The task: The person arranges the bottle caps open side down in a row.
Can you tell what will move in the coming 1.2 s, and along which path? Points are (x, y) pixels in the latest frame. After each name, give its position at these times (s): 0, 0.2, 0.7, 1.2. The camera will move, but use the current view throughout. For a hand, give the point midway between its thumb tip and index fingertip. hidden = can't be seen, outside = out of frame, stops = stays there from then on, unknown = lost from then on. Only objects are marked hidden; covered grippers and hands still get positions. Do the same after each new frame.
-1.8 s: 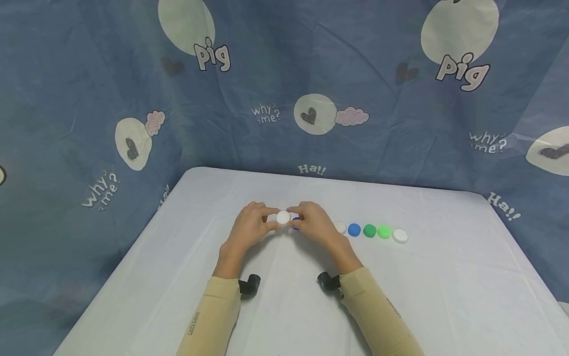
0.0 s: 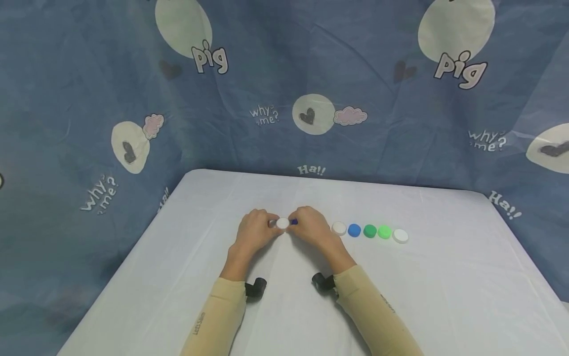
right hand: (280, 223) (280, 223) (279, 220) (285, 212)

